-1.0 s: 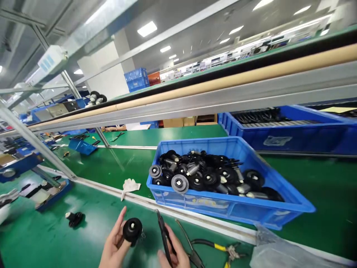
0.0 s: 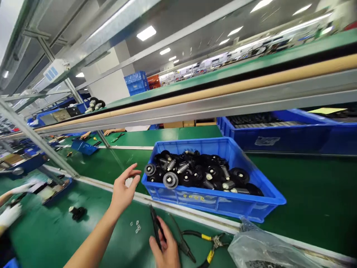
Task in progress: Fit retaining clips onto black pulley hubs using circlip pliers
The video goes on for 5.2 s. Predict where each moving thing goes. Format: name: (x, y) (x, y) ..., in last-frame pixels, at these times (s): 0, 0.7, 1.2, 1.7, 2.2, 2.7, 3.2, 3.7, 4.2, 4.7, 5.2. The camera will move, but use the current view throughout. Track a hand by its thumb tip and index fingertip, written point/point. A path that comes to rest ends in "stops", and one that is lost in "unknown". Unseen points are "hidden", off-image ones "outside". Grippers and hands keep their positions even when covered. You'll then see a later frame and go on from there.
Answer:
black-handled circlip pliers: (156, 226) (162, 228) (161, 228) (157, 230) (145, 235) (144, 240) (143, 240) (142, 241) (143, 243) (146, 236) (144, 235)
small retaining clip: hidden hidden hidden hidden (131, 225) (129, 227) (129, 228) (128, 231) (129, 233) (133, 225) (131, 222)
left hand: (140, 176)/(138, 165) (126, 241)/(132, 222) unknown
right hand: (151, 235)/(157, 218) (154, 238)/(160, 224) (154, 238)/(161, 224) (152, 241)/(157, 224) (149, 244)/(149, 225) (148, 248)/(148, 230) (148, 247)/(146, 227) (152, 246)/(145, 226) (152, 248)/(146, 227) (150, 245)/(149, 224) (148, 243)/(148, 223)

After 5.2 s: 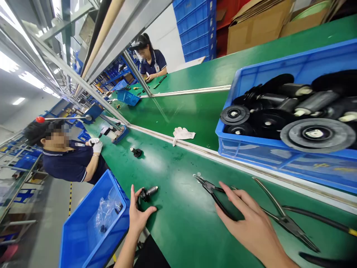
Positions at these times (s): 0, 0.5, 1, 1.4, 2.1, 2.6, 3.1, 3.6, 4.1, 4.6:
black-handled circlip pliers: (214, 193) (211, 194) (209, 200) (209, 199) (212, 197) (219, 194) (214, 196) (208, 200) stops
black pulley hub: (146, 194) (165, 191) (183, 183) (184, 183) (193, 186) (189, 196) (182, 183) (186, 185) stops
small retaining clip: (194, 176) (192, 179) (188, 184) (189, 184) (192, 182) (199, 176) (194, 180) (188, 187) stops
left hand: (153, 204)/(131, 186) (170, 198)/(153, 174) (193, 192)/(173, 168) (190, 193)/(170, 167) (194, 211)/(177, 166) (187, 201)/(183, 176) (184, 187)/(166, 165) (186, 190)/(171, 168) stops
right hand: (221, 202)/(220, 183) (218, 206)/(217, 185) (222, 209)/(213, 189) (223, 208)/(213, 189) (223, 206)/(216, 187) (225, 204)/(224, 183) (225, 205)/(220, 186) (223, 209)/(212, 190) stops

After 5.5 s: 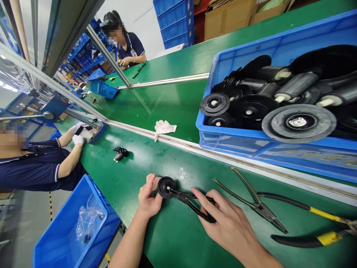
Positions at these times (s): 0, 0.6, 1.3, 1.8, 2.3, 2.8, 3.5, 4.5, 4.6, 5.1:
black-handled circlip pliers: (189, 200) (188, 201) (185, 205) (186, 206) (184, 204) (185, 202) (192, 194) (207, 187) (217, 186) (221, 188)
black pulley hub: (166, 188) (166, 187) (165, 186) (164, 185) (165, 187) (166, 184) (161, 180) hidden hidden hidden
left hand: (164, 189)/(154, 175) (163, 188)/(153, 179) (162, 187)/(152, 181) (164, 187)/(151, 179) (164, 187)/(154, 180) (163, 185)/(153, 176) (160, 184)/(148, 174) (208, 146)/(214, 126) (177, 158)/(176, 146) (173, 176)/(177, 164)
right hand: (208, 206)/(192, 189) (210, 208)/(192, 190) (195, 212)/(189, 194) (195, 214)/(191, 195) (196, 212)/(189, 195) (196, 212)/(190, 193) (196, 208)/(194, 186) (203, 200)/(203, 177) (209, 197)/(206, 176) (212, 198)/(209, 182)

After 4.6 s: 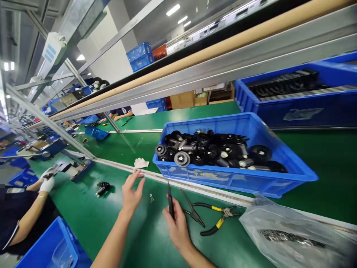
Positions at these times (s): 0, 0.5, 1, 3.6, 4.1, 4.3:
black-handled circlip pliers: (171, 203) (172, 203) (172, 203) (162, 207) (157, 211) (156, 212)
left hand: (144, 181)/(142, 172) (145, 201)/(148, 190) (149, 204)/(150, 193) (118, 228)/(112, 218) (139, 197)/(137, 193) (139, 197)/(137, 193)
right hand: (164, 209)/(166, 197) (166, 209)/(167, 201) (165, 209)/(167, 202) (158, 220)/(159, 206) stops

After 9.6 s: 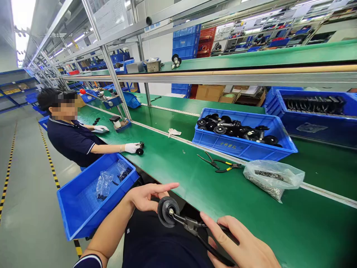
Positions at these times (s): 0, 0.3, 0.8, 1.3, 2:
black-handled circlip pliers: (197, 229) (200, 229) (200, 221) stops
black pulley hub: (168, 212) (170, 212) (173, 202) stops
small retaining clip: (172, 213) (173, 214) (175, 204) (174, 203) (177, 203)
left hand: (162, 215)/(177, 183) (163, 214)/(179, 187) (169, 201)/(172, 175) (170, 200)/(173, 178) (169, 196)/(175, 179)
right hand: (220, 238)/(202, 216) (221, 237)/(202, 214) (221, 236)/(203, 210) (215, 233)/(204, 208) (213, 236)/(205, 210)

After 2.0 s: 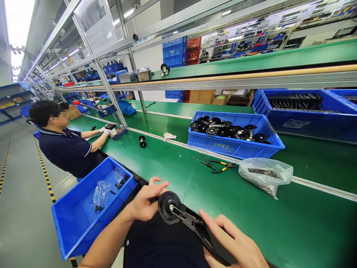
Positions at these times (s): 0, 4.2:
black-handled circlip pliers: (195, 226) (217, 205)
left hand: (164, 201)/(168, 183) (178, 155)/(182, 148)
right hand: (208, 239)/(197, 212) (222, 212)/(224, 202)

